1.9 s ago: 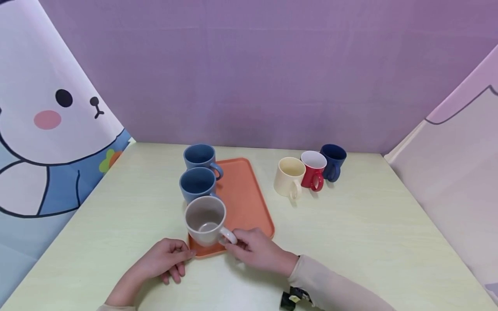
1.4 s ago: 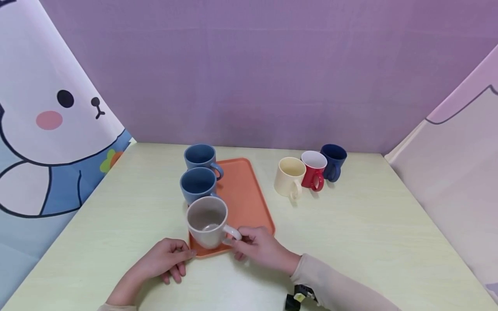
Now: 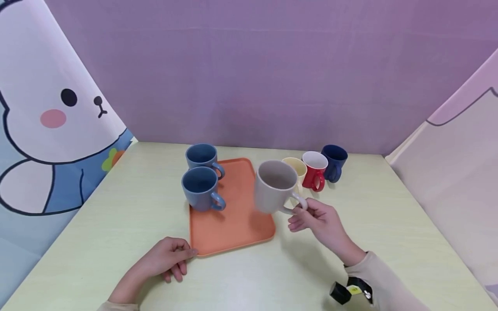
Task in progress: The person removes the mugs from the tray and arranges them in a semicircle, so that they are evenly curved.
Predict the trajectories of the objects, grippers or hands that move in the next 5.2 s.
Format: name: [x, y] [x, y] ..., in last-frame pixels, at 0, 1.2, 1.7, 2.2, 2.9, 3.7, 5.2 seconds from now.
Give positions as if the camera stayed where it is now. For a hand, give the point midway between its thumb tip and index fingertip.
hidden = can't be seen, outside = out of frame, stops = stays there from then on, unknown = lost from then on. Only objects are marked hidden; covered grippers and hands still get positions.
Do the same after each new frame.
gray mug: [275, 186] [335, 171] [357, 169] [371, 168] [365, 173] [358, 173] [358, 172]
right hand: [291, 213] [347, 198] [365, 196] [375, 194] [369, 193] [363, 193] [368, 188]

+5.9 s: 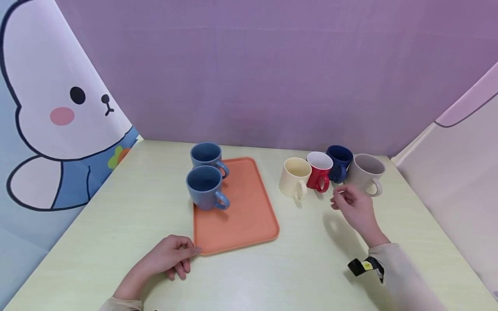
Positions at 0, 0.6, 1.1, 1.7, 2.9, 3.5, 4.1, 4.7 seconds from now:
steel-blue mug: [204, 187] [204, 187] [204, 187] [204, 187] [204, 188] [215, 188] [236, 185] [264, 181]
right hand: [333, 193] [295, 202] [262, 213] [228, 210] [219, 209] [231, 208] [252, 207] [280, 207]

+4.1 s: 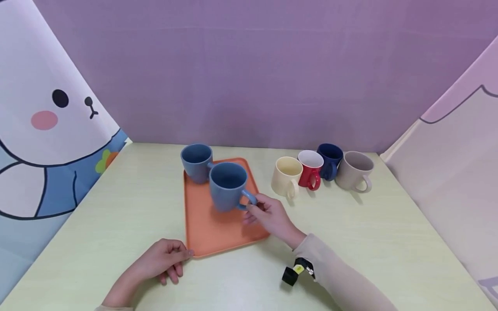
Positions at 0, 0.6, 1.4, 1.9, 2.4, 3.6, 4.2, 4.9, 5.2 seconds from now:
steel-blue mug: [228, 186] [256, 181] [297, 179] [331, 179] [364, 181] [403, 193] [388, 196] [381, 194] [379, 193]
right hand: [244, 208] [272, 207] [312, 207] [345, 208] [373, 209] [406, 216] [389, 216] [373, 215] [368, 215]

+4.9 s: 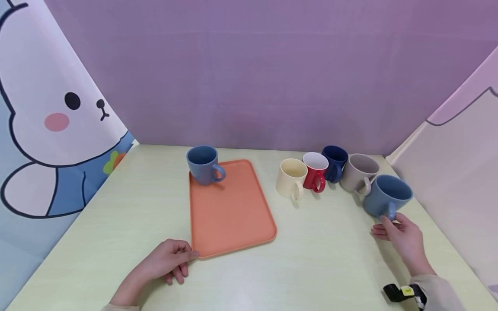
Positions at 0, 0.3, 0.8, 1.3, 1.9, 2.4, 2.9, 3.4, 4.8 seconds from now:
right hand: [379, 218] [374, 218] [376, 219] [376, 217] [323, 205] [278, 208] [249, 197] [230, 182] [214, 183]

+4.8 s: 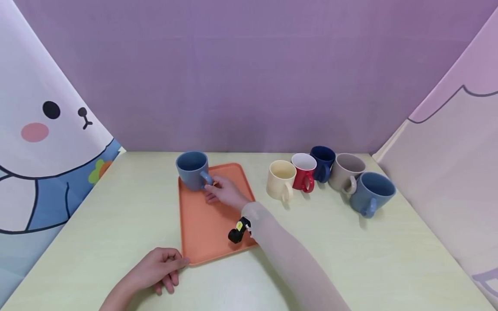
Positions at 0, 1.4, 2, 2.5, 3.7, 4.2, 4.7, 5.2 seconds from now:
steel-blue mug: [193, 170] [208, 180] [227, 184] [249, 196] [314, 212] [344, 218] [369, 225] [390, 232]
right hand: [204, 188] [218, 199] [239, 207] [262, 222] [325, 245] [350, 253] [371, 256] [391, 260]

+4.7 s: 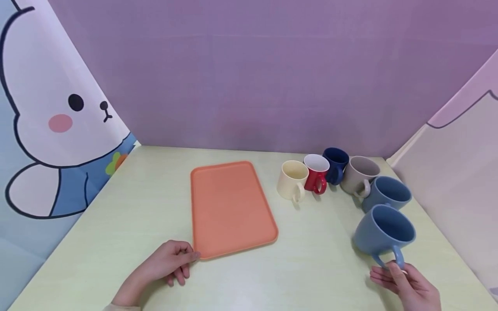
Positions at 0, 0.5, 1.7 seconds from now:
steel-blue mug: [383, 230] [404, 237] [401, 227]
right hand: [384, 261] [405, 266] unknown

